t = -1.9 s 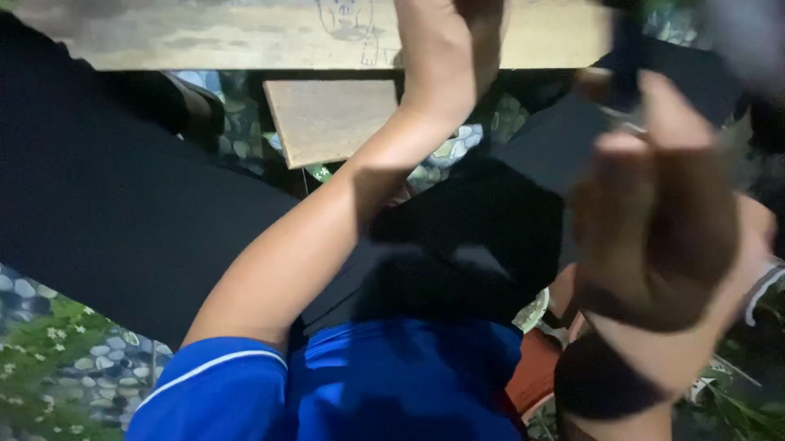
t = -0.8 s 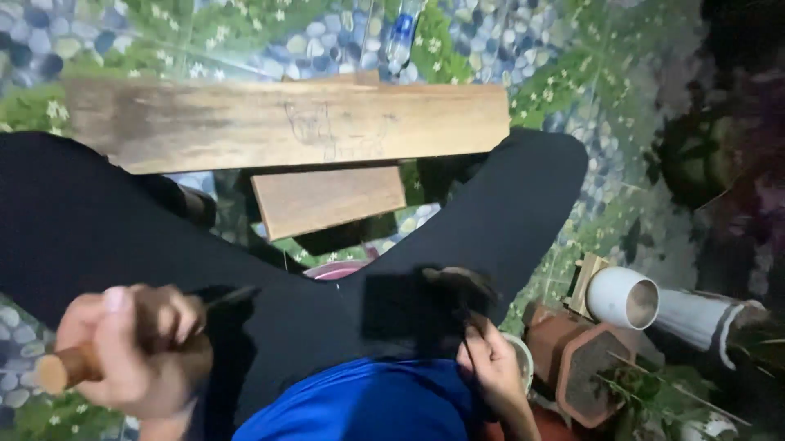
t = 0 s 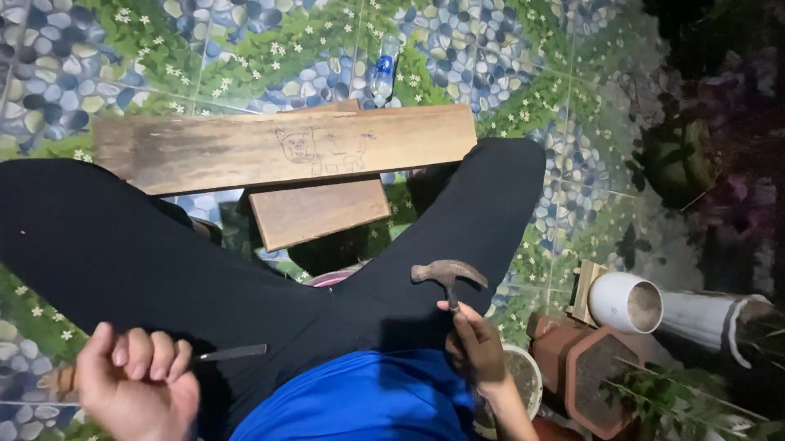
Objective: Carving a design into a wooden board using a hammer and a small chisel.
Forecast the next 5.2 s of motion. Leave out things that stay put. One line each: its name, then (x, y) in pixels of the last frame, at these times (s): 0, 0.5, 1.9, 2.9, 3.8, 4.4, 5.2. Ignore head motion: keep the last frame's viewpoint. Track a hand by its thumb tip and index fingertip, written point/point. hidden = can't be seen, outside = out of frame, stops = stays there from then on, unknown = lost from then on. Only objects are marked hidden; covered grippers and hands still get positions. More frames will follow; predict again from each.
small chisel with wooden handle: (153, 367) (158, 362) (231, 230) (256, 166) (264, 120) (308, 66) (316, 75)
left hand: (101, 332)/(113, 370) (104, 328)/(120, 366) (226, 207)/(227, 218) (271, 148)/(269, 166) (292, 109)/(287, 130) (327, 56)/(329, 77) (338, 66)/(337, 85)
right hand: (458, 317)/(441, 306) (466, 318)/(442, 307) (459, 310)/(441, 304) (459, 297)/(434, 301) stops

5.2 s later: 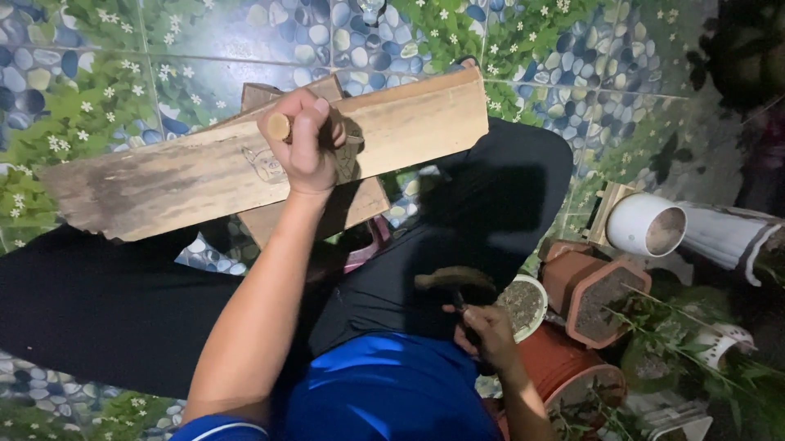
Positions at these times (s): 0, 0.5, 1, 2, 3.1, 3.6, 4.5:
claw hammer with dark handle: (457, 295) (458, 296) (457, 295) (418, 163) (505, 199) (491, 201) (491, 200)
small chisel with wooden handle: (288, 127) (298, 126) (300, 123) (361, 115) (303, 127) (294, 127) (322, 129)
left hand: (315, 106)/(318, 132) (328, 104)/(330, 133) (327, 96)/(334, 129) (394, 100)/(389, 96) (334, 96)/(328, 132) (319, 89)/(333, 131) (352, 100)/(349, 136)
right hand: (469, 313)/(447, 309) (469, 314)/(446, 312) (469, 313)/(447, 310) (433, 195)/(435, 159) (502, 250)/(493, 219) (489, 250)/(482, 221) (489, 248)/(481, 221)

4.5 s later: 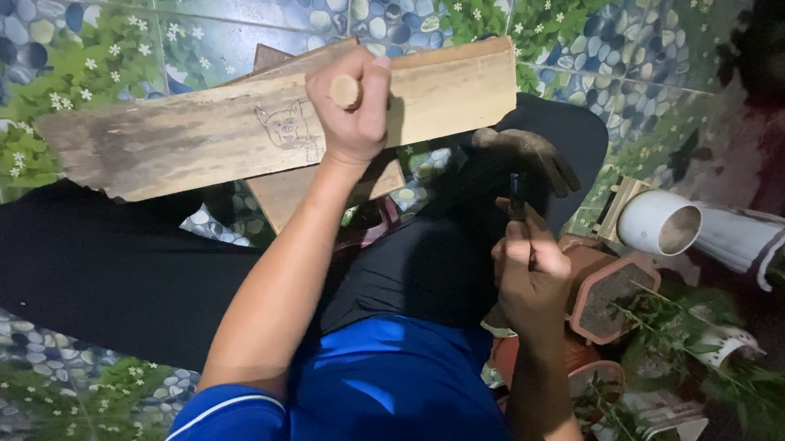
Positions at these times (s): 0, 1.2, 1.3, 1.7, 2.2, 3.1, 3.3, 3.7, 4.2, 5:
claw hammer with dark handle: (516, 180) (514, 145) (476, 141) (458, 147) (521, 158) (517, 162) (517, 163) (512, 160) (517, 133) (452, 124)
small chisel with wooden handle: (346, 94) (384, 83) (387, 81) (386, 87) (368, 94) (328, 70) (331, 71) (352, 67) (364, 71) (382, 77)
left hand: (380, 64)/(373, 104) (417, 71)/(400, 99) (424, 76)/(406, 96) (424, 102)/(410, 102) (406, 74)/(387, 107) (371, 56)/(363, 85) (375, 59)/(363, 87) (394, 55)/(376, 85) (398, 58)/(379, 86) (422, 81)/(411, 88)
right hand: (512, 230)/(504, 202) (506, 202)/(500, 162) (482, 199)/(483, 158) (469, 191)/(468, 155) (515, 209)/(508, 179) (514, 217)/(506, 184) (513, 215)/(505, 185) (508, 213)/(501, 183) (512, 196)/(503, 156) (469, 183)/(460, 140)

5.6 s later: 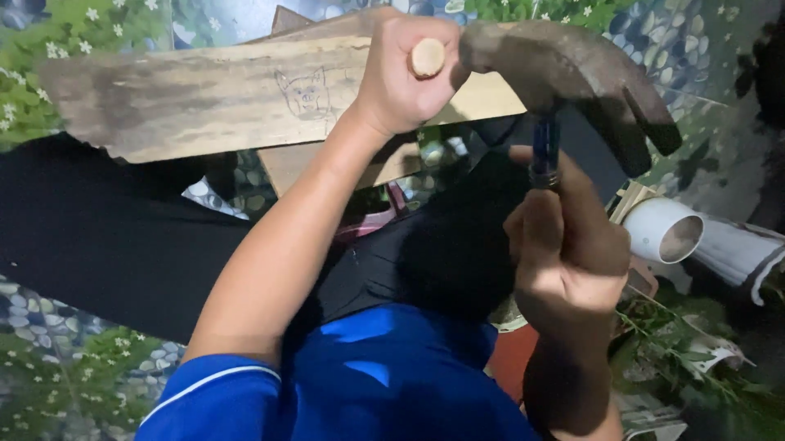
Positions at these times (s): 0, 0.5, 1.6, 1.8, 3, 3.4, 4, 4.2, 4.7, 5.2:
claw hammer with dark handle: (547, 129) (590, 139) (588, 129) (587, 128) (582, 129) (571, 129) (522, 124) (555, 132) (575, 143) (560, 146)
small chisel with wooden handle: (426, 59) (422, 59) (420, 59) (423, 56) (452, 56) (456, 45) (454, 54) (464, 48) (435, 34) (440, 45)
left hand: (469, 61)/(443, 77) (452, 60)/(425, 81) (452, 61)/(430, 84) (456, 63)/(428, 83) (478, 69)/(445, 80) (483, 65)/(465, 76) (504, 79)/(484, 78) (500, 76)/(484, 70) (463, 46)/(453, 55) (499, 41)/(457, 67)
right hand: (532, 188)/(521, 151) (573, 203)/(558, 163) (568, 197)/(558, 158) (569, 193)/(557, 156) (564, 193)/(558, 155) (555, 197)/(548, 159) (525, 185)/(520, 147) (545, 189)/(537, 153) (559, 206)/(550, 169) (547, 202)/(536, 170)

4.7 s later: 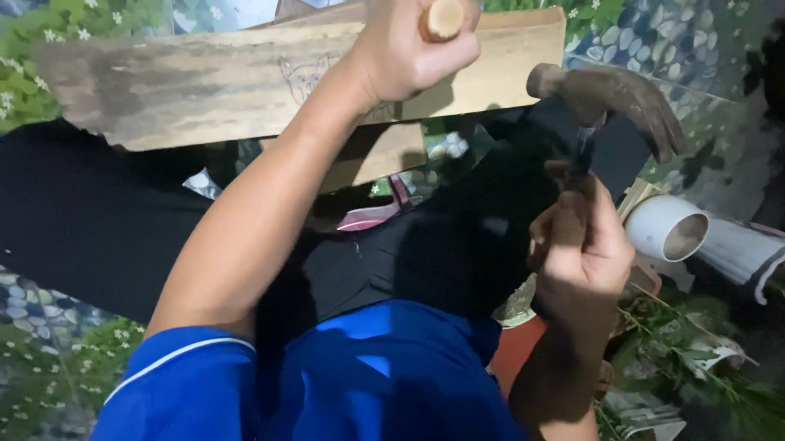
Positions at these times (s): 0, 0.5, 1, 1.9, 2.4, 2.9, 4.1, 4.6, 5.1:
claw hammer with dark handle: (585, 137) (569, 141) (564, 149) (552, 157) (553, 158) (555, 156) (584, 119) (574, 103) (583, 112)
small chisel with wooden handle: (440, 22) (445, 33) (372, 39) (384, 43) (385, 43) (393, 46) (436, 24) (463, 39) (455, 32)
left hand: (470, 35)/(459, 44) (508, 29)/(463, 57) (417, 27)/(420, 58) (433, 38)/(424, 63) (430, 37)/(427, 64) (435, 43)/(431, 67) (474, 17)/(450, 51) (499, 43)/(482, 45) (490, 35)/(469, 50)
right hand: (567, 203)/(558, 164) (554, 199)/(544, 165) (553, 204)/(539, 174) (543, 205)/(530, 183) (541, 205)/(531, 182) (544, 202)/(533, 179) (566, 182)/(558, 146) (559, 208)/(554, 136) (570, 183)/(556, 144)

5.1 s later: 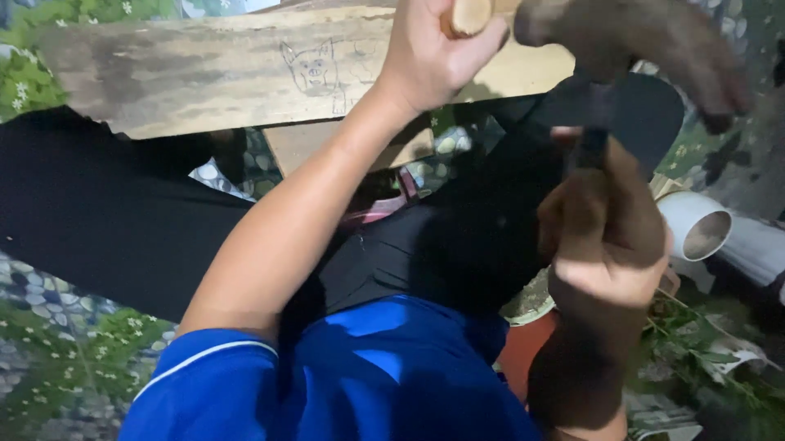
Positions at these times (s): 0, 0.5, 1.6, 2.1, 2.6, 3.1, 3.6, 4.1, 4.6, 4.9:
claw hammer with dark handle: (599, 100) (594, 124) (619, 123) (554, 82) (614, 107) (604, 113) (594, 115) (589, 114) (571, 111) (610, 126)
small chisel with wooden handle: (465, 18) (402, 5) (461, 16) (456, 12) (436, 8) (433, 12) (453, 17) (485, 22) (480, 25) (492, 32)
left hand: (501, 21)/(479, 37) outside/(443, 31) (496, 28)/(485, 35) (500, 37)/(480, 31) (478, 8)/(455, 35) (473, 9)/(449, 36) (491, 22)/(475, 48) (508, 43)/(488, 43) (514, 65)/(507, 41) (510, 75)/(503, 55)
right hand: (583, 176)/(569, 135) (575, 185)/(568, 151) (598, 190)/(592, 150) (552, 157)/(542, 114) (598, 175)/(591, 136) (592, 177)/(579, 142) (581, 177)/(570, 144) (580, 180)/(568, 142) (561, 197)/(561, 139) (586, 201)/(573, 150)

